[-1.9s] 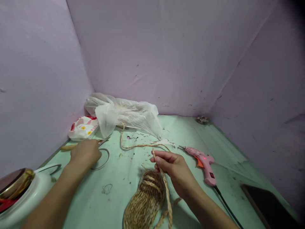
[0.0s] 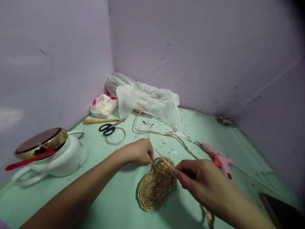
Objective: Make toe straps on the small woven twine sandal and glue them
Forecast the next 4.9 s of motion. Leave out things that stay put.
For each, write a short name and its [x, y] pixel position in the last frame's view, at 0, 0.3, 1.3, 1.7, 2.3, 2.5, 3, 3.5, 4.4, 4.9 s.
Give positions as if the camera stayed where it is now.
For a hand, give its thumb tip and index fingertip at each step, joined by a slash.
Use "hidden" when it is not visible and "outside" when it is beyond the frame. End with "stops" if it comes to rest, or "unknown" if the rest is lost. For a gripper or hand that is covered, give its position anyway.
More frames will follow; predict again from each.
long braided twine: [168, 167] [169, 173] [182, 203] [191, 204] [161, 205] [157, 206] [174, 188] [174, 187] [173, 186] [177, 185]
left hand: [148, 162]/[152, 165] [148, 165]/[153, 169] [154, 167]/[152, 171] [154, 166]/[152, 171] [152, 168]/[151, 169] [151, 168]/[151, 169] [150, 168]/[151, 174] [150, 167]/[149, 173] [149, 167]/[149, 173] [149, 160]/[147, 164]
right hand: [174, 175]/[176, 186] [178, 187]/[179, 198] [198, 193]/[191, 209] [207, 202]/[182, 214] [188, 224]/[162, 210] [180, 223]/[154, 209] [190, 199]/[175, 190] [184, 196]/[175, 191] [183, 195]/[175, 191] [186, 194]/[180, 196]

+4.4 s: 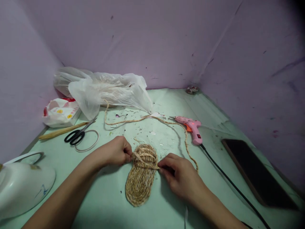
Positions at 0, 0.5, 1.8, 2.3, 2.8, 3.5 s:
black-handled scissors: [79, 134] [79, 134] [75, 132] [97, 138] [131, 148] [141, 147]
long braided twine: [153, 167] [155, 165] [153, 119] [157, 108] [153, 117] [146, 118]
left hand: [127, 160]/[128, 165] [124, 153]/[123, 158] [66, 139]/[68, 139] unknown
right hand: [164, 170]/[157, 169] [164, 169]/[159, 173] [150, 130]/[150, 130] [157, 122]/[155, 117] [163, 134]/[155, 119] [159, 144]/[149, 121]

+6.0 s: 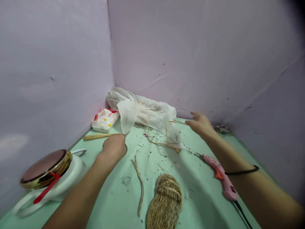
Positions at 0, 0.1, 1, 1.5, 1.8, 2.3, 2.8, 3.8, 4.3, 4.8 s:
thin white tape roll: [122, 151] [122, 151] [122, 151] [126, 145] [124, 148] [158, 149] [155, 152] [170, 160] [172, 155] [169, 143]
long braided twine: [167, 141] [173, 138] stops
short piece of braided twine: [142, 186] [142, 186] [194, 205] [191, 185] [189, 185] [191, 186] [189, 188] [191, 194] hidden hidden
left hand: [120, 147]/[122, 145] [122, 147]/[123, 145] [158, 153]/[159, 157] [121, 150]/[123, 153] [125, 135]/[122, 141] [157, 142]/[154, 141] [148, 144]/[147, 140] [166, 152]/[159, 166] [168, 155]/[169, 157] [172, 156]/[173, 163]
right hand: [186, 119]/[188, 111] [182, 122]/[182, 114] [164, 159]/[163, 171] [173, 146]/[169, 150] [174, 148]/[171, 152] [180, 144]/[178, 150] [180, 144]/[177, 148] [174, 161]/[172, 154] [174, 151]/[174, 143] [172, 155]/[174, 140]

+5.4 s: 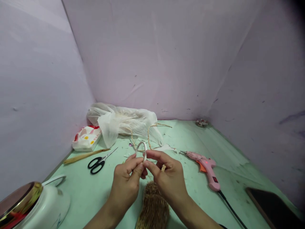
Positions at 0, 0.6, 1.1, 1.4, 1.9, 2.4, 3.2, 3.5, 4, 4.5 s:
thin white tape roll: [141, 153] [141, 154] [140, 156] [140, 156] [138, 156] [141, 156] [139, 153] [126, 157] [102, 166] [102, 166]
short piece of braided twine: [163, 168] [166, 164] [161, 176] [160, 177] [160, 174] [162, 166] [155, 170] [166, 198] [156, 169] [148, 163]
small strip of white tape: hidden hidden hidden hidden hidden hidden hidden hidden [142, 172] [131, 152]
left hand: [144, 163]/[148, 175] [147, 167]/[151, 172] [145, 166]/[151, 162] [144, 167]/[151, 167] [143, 164]/[148, 166] [142, 164]/[148, 166] [132, 158]/[137, 160] [114, 155]/[117, 156] [138, 169]/[138, 177] [131, 153]/[129, 155]
right hand: [145, 162]/[144, 156] [147, 159]/[145, 149] [146, 163]/[142, 159] [146, 167]/[143, 167] [144, 167]/[146, 165] [150, 158]/[149, 162] [143, 168]/[149, 173] [145, 169]/[152, 173] [141, 172]/[144, 172] [150, 158]/[150, 170]

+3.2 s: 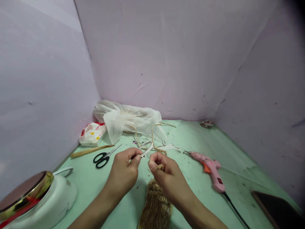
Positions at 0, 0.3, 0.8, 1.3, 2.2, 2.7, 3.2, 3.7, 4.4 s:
thin white tape roll: [144, 149] [131, 153] [109, 160] stops
short piece of braided twine: [160, 167] [171, 193] [161, 165] [153, 159] [149, 159] [150, 163] [148, 163] [147, 165] [150, 166]
small strip of white tape: hidden hidden [147, 168] [136, 147] [146, 159] [148, 162] [148, 155] [148, 156] [152, 159]
left hand: [137, 154]/[142, 156] [119, 150]/[122, 152] [143, 165]/[143, 172] [137, 149]/[135, 151] [149, 160]/[145, 164] [151, 162]/[145, 158] [147, 161]/[150, 168] [147, 162]/[144, 171] [149, 164]/[150, 173]
right hand: [148, 164]/[154, 169] [150, 165]/[157, 168] [146, 167]/[149, 168] [155, 155]/[155, 166] [152, 160]/[147, 161] [154, 163]/[148, 166] [156, 162]/[149, 164] [152, 166]/[149, 167] [152, 164]/[150, 161]

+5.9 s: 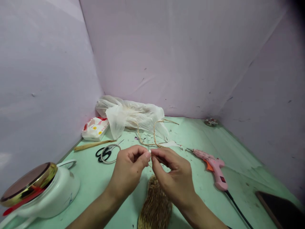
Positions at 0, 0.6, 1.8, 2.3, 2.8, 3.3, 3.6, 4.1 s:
short piece of braided twine: [151, 160] [153, 158] [188, 208] [193, 201] [204, 216] [182, 195] [157, 173] [145, 184]
small strip of white tape: [150, 152] [153, 153] [150, 160] [150, 157] [152, 157] [152, 154] [150, 149] [153, 156]
left hand: [151, 153]/[150, 162] [153, 156]/[150, 164] [149, 155]/[148, 163] [148, 160]/[149, 162] [150, 161]/[148, 171] [145, 147]/[148, 161] [154, 154]/[153, 160] [157, 160]/[152, 164]
right hand: [155, 157]/[149, 154] [154, 157]/[152, 158] [152, 165]/[150, 165] [154, 159]/[153, 168] [153, 162]/[155, 174] [152, 153]/[152, 160] [150, 153]/[151, 160] [152, 156]/[152, 161]

